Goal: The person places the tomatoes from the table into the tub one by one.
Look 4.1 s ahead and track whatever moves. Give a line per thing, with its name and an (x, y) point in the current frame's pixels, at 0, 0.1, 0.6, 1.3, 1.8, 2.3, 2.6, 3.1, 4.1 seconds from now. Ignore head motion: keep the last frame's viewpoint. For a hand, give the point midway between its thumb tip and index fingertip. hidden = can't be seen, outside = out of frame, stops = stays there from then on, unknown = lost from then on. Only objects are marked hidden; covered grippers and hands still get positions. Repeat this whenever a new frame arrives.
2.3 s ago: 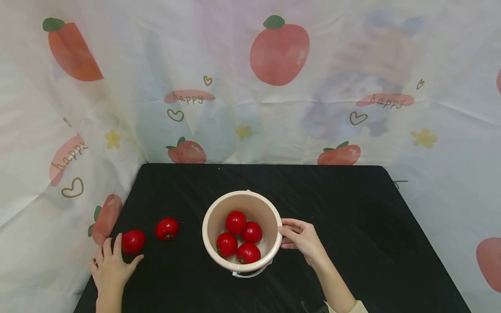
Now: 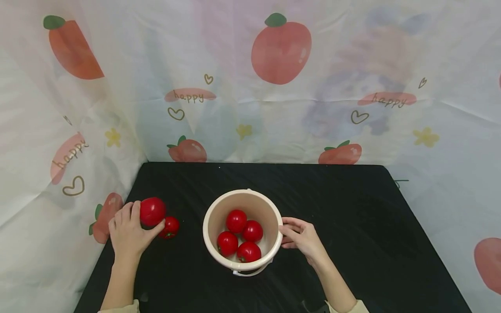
red tomato: (153, 211) (163, 210) (212, 209) (248, 223) (259, 229) (261, 232) stops
left hand: (161, 212) (171, 209) (219, 208) (256, 221) (267, 227) (269, 231) (269, 232) (268, 232) (183, 199)

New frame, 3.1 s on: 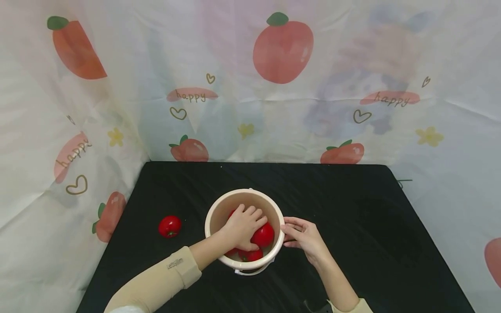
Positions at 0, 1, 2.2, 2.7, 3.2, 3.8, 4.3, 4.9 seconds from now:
red tomato: (170, 227) (170, 227) (171, 226) (173, 225) (182, 202) (220, 204) (241, 226) (240, 235)
left hand: (270, 232) (185, 198) (180, 224) (182, 222) (191, 201) (227, 202) (249, 225) (248, 235)

